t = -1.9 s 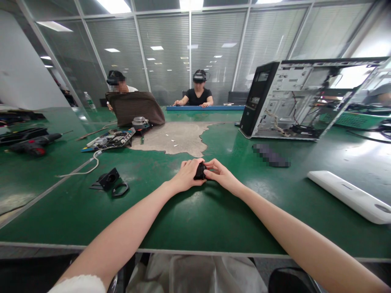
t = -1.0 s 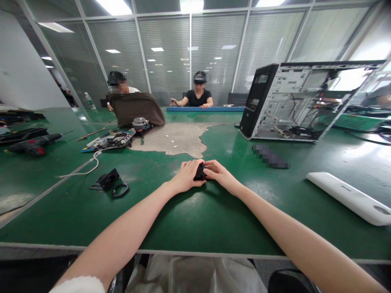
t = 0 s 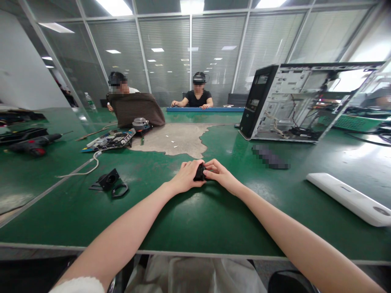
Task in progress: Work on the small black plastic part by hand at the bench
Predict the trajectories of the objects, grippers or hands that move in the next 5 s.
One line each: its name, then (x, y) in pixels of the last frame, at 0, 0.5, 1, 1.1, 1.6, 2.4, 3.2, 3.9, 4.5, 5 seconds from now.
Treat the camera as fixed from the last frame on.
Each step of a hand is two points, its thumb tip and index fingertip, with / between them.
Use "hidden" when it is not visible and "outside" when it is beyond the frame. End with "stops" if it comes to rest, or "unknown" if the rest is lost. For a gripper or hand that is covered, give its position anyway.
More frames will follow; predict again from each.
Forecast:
right hand: (204, 172)/(205, 167) (204, 173)/(205, 168) (205, 172)/(205, 168) (204, 172)/(204, 167) (205, 173)/(205, 168) (204, 172)/(204, 167) (205, 176)/(207, 170) stops

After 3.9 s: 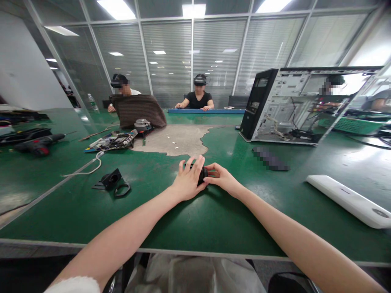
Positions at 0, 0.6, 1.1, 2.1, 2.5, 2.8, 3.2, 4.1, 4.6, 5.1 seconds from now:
left hand: (207, 182)/(205, 159) (206, 182)/(209, 165) (201, 181)/(208, 164) (205, 177)/(208, 166) (206, 175)/(208, 166) (205, 175)/(208, 166) (205, 175)/(208, 166) (205, 174)/(208, 166) (200, 180)/(207, 165) (200, 181)/(206, 166)

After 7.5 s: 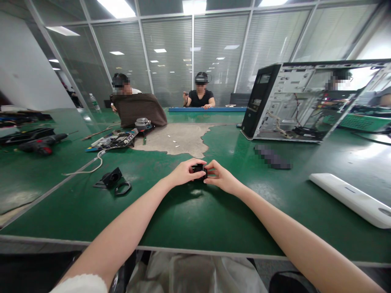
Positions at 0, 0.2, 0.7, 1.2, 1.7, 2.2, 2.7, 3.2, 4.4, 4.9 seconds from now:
right hand: (204, 181)/(207, 171) (205, 179)/(207, 171) (205, 180)/(207, 171) (206, 177)/(207, 171) (205, 179)/(206, 172) (205, 180)/(205, 171) (204, 176)/(205, 168) stops

